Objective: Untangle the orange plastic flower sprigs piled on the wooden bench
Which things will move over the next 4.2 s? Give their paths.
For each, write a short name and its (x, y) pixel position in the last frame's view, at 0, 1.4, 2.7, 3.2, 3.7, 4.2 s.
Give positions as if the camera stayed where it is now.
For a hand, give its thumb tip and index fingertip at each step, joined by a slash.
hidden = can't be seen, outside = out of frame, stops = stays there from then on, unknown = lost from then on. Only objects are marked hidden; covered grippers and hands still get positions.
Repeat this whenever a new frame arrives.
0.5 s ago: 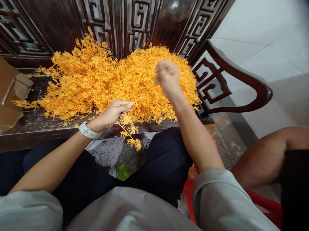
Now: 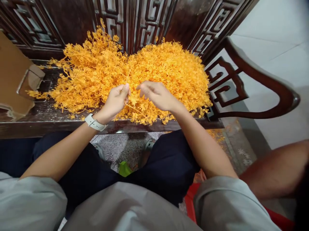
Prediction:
orange plastic flower sprig: (132, 101) (119, 110) (117, 114) (125, 117) (127, 103) (127, 101)
left hand: (130, 82)/(128, 95) (128, 85)/(129, 94) (128, 97)/(120, 111) (137, 98)/(130, 110) (138, 88)/(131, 94) (135, 96)/(131, 91)
right hand: (143, 86)/(140, 93) (180, 64)/(177, 65) (196, 50)/(193, 63) (188, 63)/(187, 66) (164, 75)/(167, 73) (133, 108)/(134, 102)

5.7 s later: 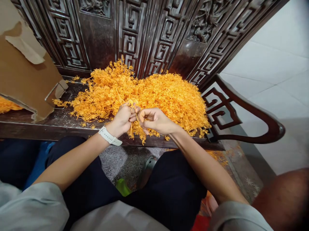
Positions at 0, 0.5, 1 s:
orange plastic flower sprig: (134, 118) (123, 95) (142, 105)
left hand: (135, 108)/(130, 104) (136, 91)/(128, 96) (150, 105)/(144, 101)
right hand: (139, 135)/(140, 132) (176, 91)/(175, 90) (151, 105)/(150, 107)

